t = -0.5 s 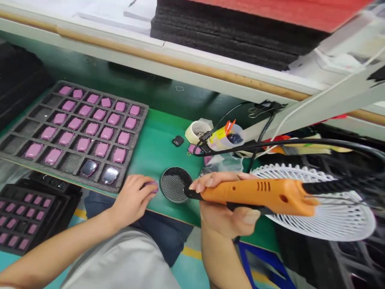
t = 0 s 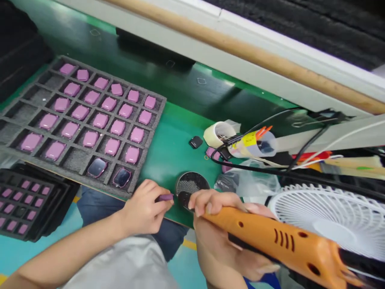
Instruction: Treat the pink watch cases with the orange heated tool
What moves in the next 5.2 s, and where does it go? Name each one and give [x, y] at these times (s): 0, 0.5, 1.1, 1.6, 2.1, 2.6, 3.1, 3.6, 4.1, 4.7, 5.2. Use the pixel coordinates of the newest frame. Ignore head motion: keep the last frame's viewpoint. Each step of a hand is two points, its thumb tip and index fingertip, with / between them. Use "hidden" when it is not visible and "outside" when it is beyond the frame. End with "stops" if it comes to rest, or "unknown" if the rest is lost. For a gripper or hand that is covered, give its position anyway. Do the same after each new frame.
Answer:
orange electric tool: [271, 239] [259, 232] [253, 233] [236, 229] [232, 228] [283, 237] [284, 236] [277, 234] [275, 233] [279, 240] [270, 234]
pink watch case: [164, 197] [166, 199] [165, 199] [166, 199] [165, 200] [167, 197] [171, 196] stops
left hand: [168, 202]/[173, 204] [166, 205]/[173, 204] [167, 205]/[173, 205] [167, 206]/[173, 205] [167, 205]/[172, 206] [166, 206]/[177, 201] [167, 208]/[178, 200] [174, 209]/[176, 203] stops
right hand: [287, 279]/[252, 210] outside/[240, 205] [302, 282]/[235, 206] [258, 255]/[225, 208] [247, 256]/[213, 201] [305, 275]/[258, 211] [301, 269]/[258, 209] [297, 270]/[252, 208] [298, 263]/[248, 207] outside/[250, 209] [306, 283]/[243, 208]

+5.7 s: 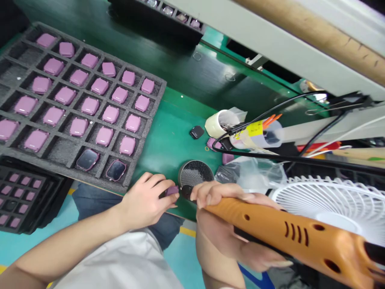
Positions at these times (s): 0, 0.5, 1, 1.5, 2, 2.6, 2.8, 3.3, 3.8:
orange electric tool: [277, 229] [268, 230] [297, 225] [287, 220] [286, 222] [286, 221] [309, 238] [286, 243] [272, 242]
left hand: [175, 203]/[178, 196] [174, 202]/[177, 196] [169, 203]/[177, 196] [165, 202]/[176, 199] [170, 201]/[176, 197] [169, 200]/[177, 197] [173, 203]/[177, 197] stops
right hand: [327, 281]/[245, 200] [285, 266]/[236, 199] [327, 268]/[271, 199] [302, 251]/[260, 196] [313, 259]/[259, 198] [311, 256]/[258, 195] [358, 287]/[273, 205] outside/[263, 214] outside/[248, 208]

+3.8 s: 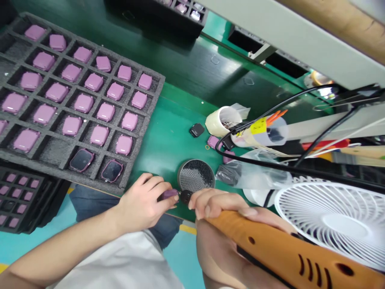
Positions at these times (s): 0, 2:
orange electric tool: [280, 253] [319, 260]
right hand: outside/[253, 214] outside/[337, 236]

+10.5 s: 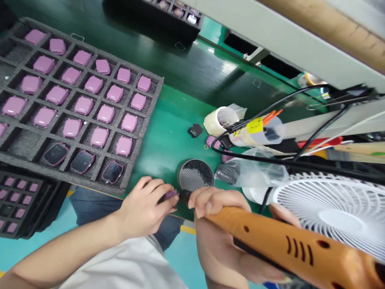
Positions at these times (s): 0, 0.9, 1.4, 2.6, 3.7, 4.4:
orange electric tool: hidden [304, 239] [285, 243] [306, 239] [295, 245] [268, 242]
left hand: [171, 206]/[177, 198] [165, 204]/[177, 199] [165, 206]/[176, 199] [158, 204]/[177, 194] [167, 206]/[177, 200] [170, 206]/[177, 199]

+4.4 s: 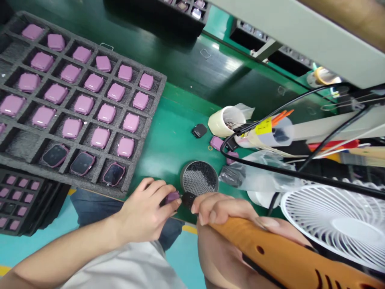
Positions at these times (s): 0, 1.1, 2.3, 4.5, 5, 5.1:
orange electric tool: [283, 257] hidden [313, 220] hidden hidden [277, 245]
pink watch case: [171, 197] [19, 144] stops
pink watch case: [1, 129] [1, 129] [157, 203] [170, 195] stops
left hand: [172, 208]/[179, 201] [17, 150]/[16, 126] [148, 205]/[162, 201] [171, 202]/[178, 199] stops

